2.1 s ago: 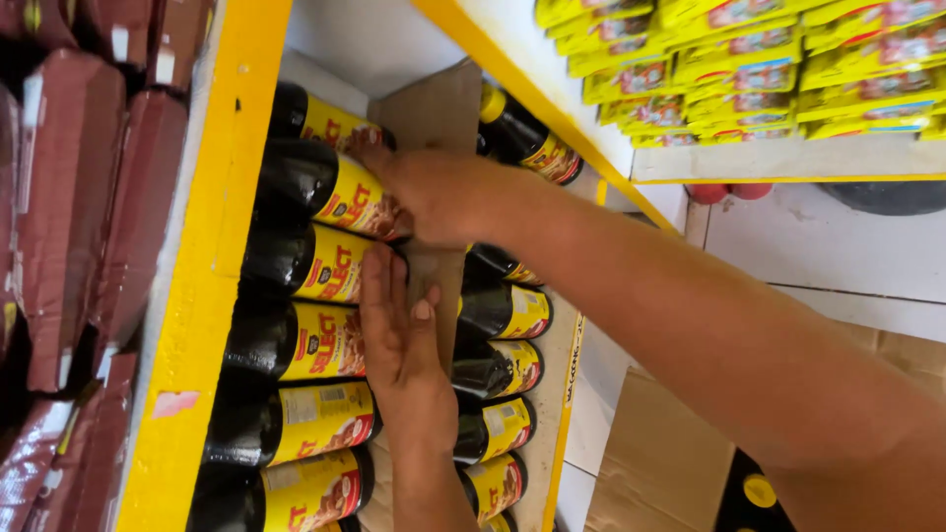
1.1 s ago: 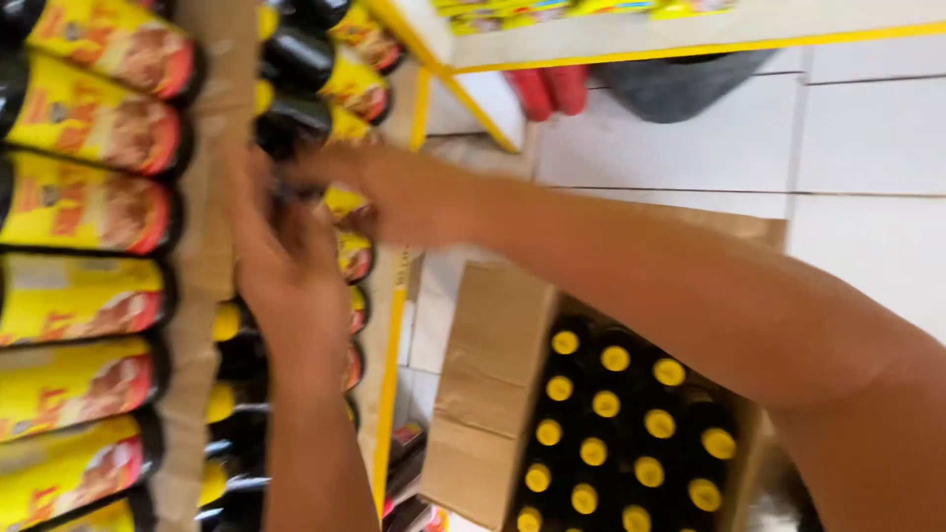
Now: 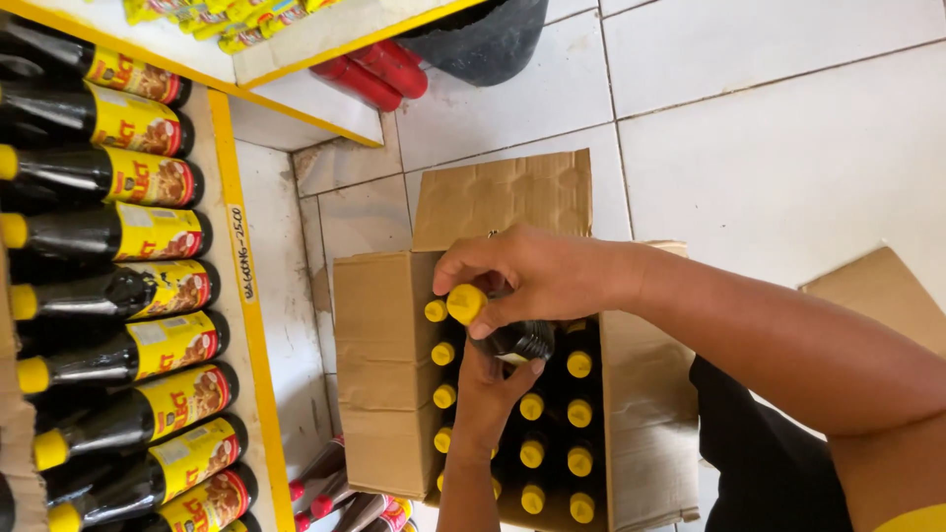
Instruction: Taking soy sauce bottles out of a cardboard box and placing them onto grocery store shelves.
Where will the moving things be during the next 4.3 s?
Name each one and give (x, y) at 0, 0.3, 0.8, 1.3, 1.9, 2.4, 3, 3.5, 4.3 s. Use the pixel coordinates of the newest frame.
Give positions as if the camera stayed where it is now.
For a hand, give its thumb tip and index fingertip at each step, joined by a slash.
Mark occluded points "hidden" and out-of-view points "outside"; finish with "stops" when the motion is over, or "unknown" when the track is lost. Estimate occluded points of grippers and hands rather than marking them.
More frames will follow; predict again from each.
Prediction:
open cardboard box: (514, 369) (514, 369) (514, 369) (514, 369) (514, 369) (514, 369) (514, 369) (514, 369) (527, 390)
yellow-capped soy sauce bottle: (506, 325) (492, 342) (370, 317) (271, 293) outside outside outside hidden hidden
left hand: (538, 367)/(510, 314) (528, 389)/(491, 319) (446, 355)/(383, 311) (372, 342)/(281, 307) (38, 216)/outside (52, 236)/outside (50, 240)/(1, 197) (326, 405)/(268, 383) (491, 505)/(422, 502)
right hand: (477, 334)/(445, 292) (454, 281)/(446, 243) (446, 345)/(424, 286) (339, 360)/(323, 256) (1, 185)/outside outside outside (512, 292)/(483, 245) (538, 249)/(544, 231)

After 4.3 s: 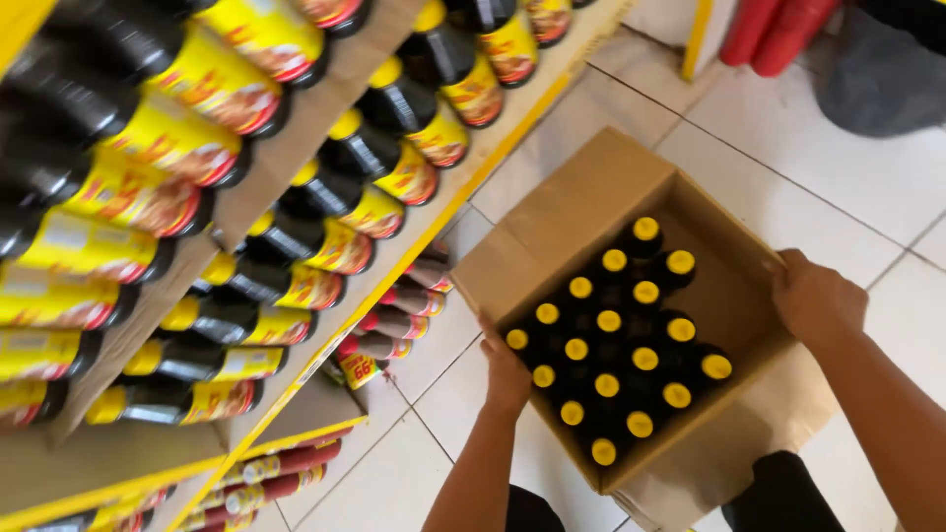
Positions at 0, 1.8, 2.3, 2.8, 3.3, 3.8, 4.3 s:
open cardboard box: (639, 332) hidden hidden (655, 298) (645, 299) (635, 334) (635, 334)
yellow-capped soy sauce bottle: (174, 400) (169, 352) (170, 369) stops
left hand: (512, 367)/(474, 314) (223, 348)/(164, 367) outside (61, 267)/outside (95, 218)/(55, 254) (181, 134)/(144, 107) (173, 148)/(145, 119)

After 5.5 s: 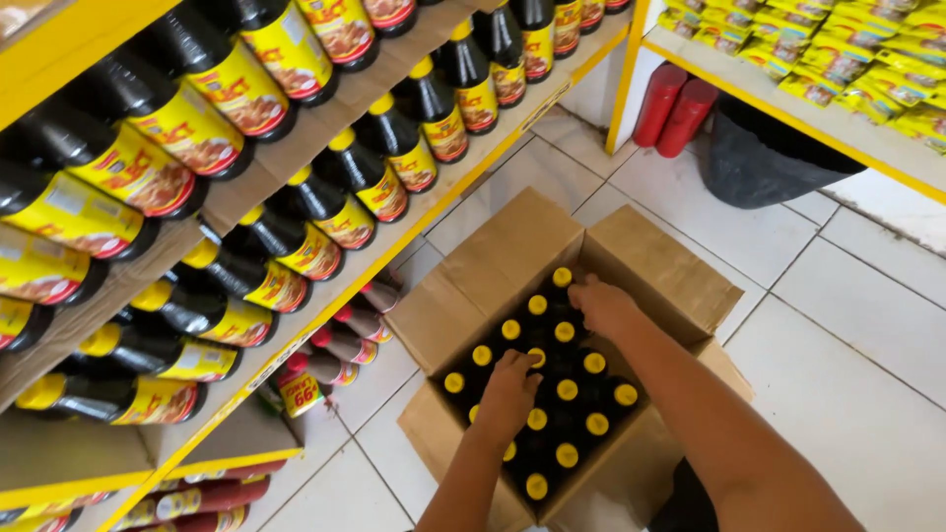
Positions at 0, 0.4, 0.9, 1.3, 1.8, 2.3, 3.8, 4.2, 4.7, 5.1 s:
yellow-capped soy sauce bottle: (584, 301) (568, 296) (537, 283) (468, 285) (349, 256) outside outside outside outside outside
yellow-capped soy sauce bottle: (121, 398) (121, 398) (121, 398) (121, 398) (121, 398) (121, 398) (80, 382) (44, 392) (29, 399) (19, 417)
left hand: (537, 377)/(539, 355) (566, 340)/(540, 290) (535, 338)/(505, 297) (425, 309)/(488, 300) (322, 314)/(324, 283) outside outside outside outside outside
right hand: (592, 316)/(581, 300) (571, 293)/(554, 276) (504, 236)/(534, 213) (468, 230)/(476, 198) (378, 300)/(342, 158) outside (37, 422)/(97, 366) (6, 452)/(62, 379) outside/(63, 379) (61, 478)/(102, 355)

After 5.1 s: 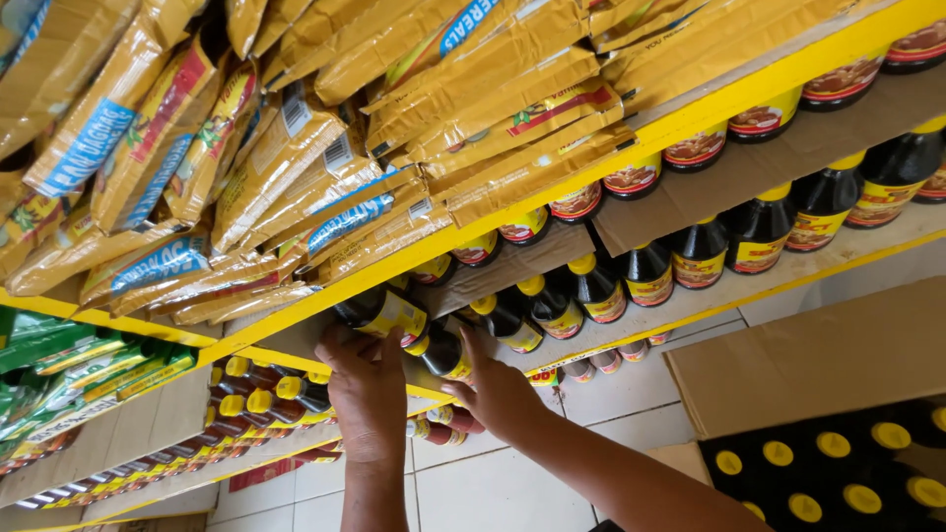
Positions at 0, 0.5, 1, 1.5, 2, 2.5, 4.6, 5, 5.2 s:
yellow-capped soy sauce bottle: (384, 313) (390, 328) (390, 328) (390, 328) (390, 328) (390, 328) (464, 317) (652, 414) (694, 422)
yellow-capped soy sauce bottle: (440, 352) (449, 363) (435, 375) (461, 366) (451, 352) (458, 371) hidden hidden hidden
left hand: (399, 334)/(346, 330) (469, 379)/(453, 369) (502, 363)/(471, 345) (487, 382)/(471, 399) (483, 369)/(467, 380) (440, 360)/(398, 369) (480, 323)/(452, 305) (637, 444)/(626, 409) (658, 417)/(657, 387)
right hand: (447, 389)/(471, 328) (500, 362)/(520, 312) (515, 373)/(512, 323) (594, 442)/(590, 429) (664, 465)/(666, 457) (671, 435)/(669, 427) (592, 401)/(584, 383) (664, 465)/(662, 388) (721, 486)/(717, 414)

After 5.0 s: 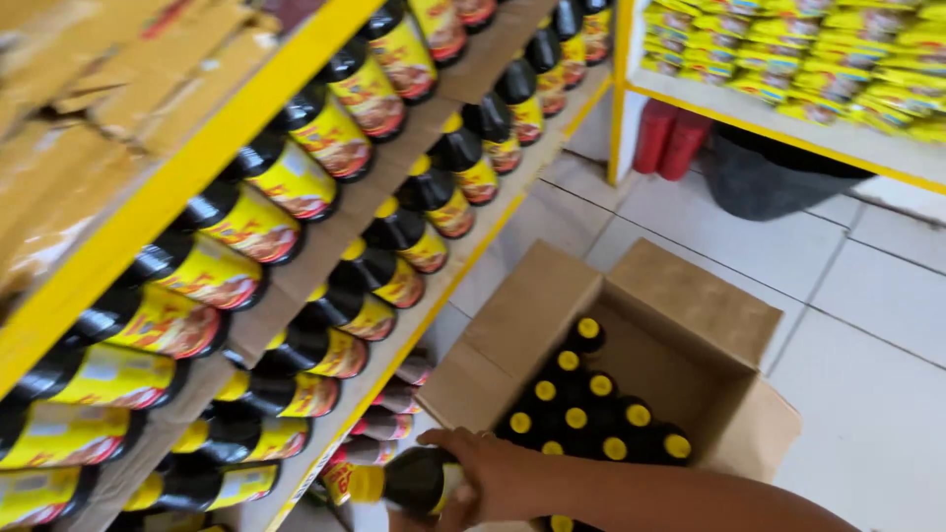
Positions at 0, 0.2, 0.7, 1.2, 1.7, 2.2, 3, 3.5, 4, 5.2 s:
yellow-capped soy sauce bottle: (417, 482) (459, 460) (500, 342) (429, 107) (427, 48) (436, 37) (520, 12) outside outside hidden
left hand: (444, 515)/(421, 483) (457, 469)/(444, 440) (513, 372)/(491, 343) (462, 125)/(423, 119) (463, 73)/(408, 65) (478, 57)/(428, 36) (556, 45)/(511, 22) outside outside (596, 314)/(600, 305)
right hand: (454, 528)/(420, 445) (504, 512)/(478, 439) (531, 391)/(520, 333) (564, 281)/(571, 243) (571, 275)/(573, 253) (565, 272)/(569, 258) (557, 206)/(556, 200) (588, 195)/(587, 193) (589, 213)/(588, 210) (624, 316)/(622, 309)

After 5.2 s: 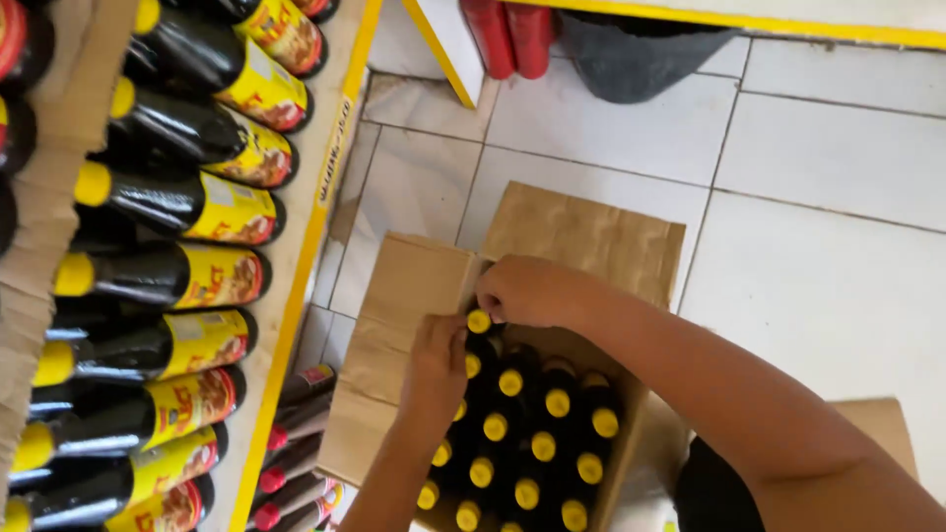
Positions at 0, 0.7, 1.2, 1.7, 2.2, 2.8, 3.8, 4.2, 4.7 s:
yellow-capped soy sauce bottle: (483, 325) (474, 300) (437, 303) (187, 31) outside outside hidden hidden hidden
yellow-capped soy sauce bottle: (559, 393) (559, 393) (559, 393) (559, 393) (559, 393) (559, 393) (559, 393) (559, 393) (600, 361)
left hand: (457, 330)/(460, 317) (480, 352)/(448, 313) (474, 327)/(433, 294) (263, 70)/(208, 40) outside outside (495, 338)/(493, 329) (589, 425)/(591, 382) (594, 402)/(584, 340)
right hand: (494, 315)/(491, 304) (460, 311)/(455, 280) (407, 328)/(408, 273) (388, 187)/(387, 133) (283, 64)/(272, 24) outside (530, 332)/(518, 327) (630, 428)/(609, 400) (618, 371)/(604, 351)

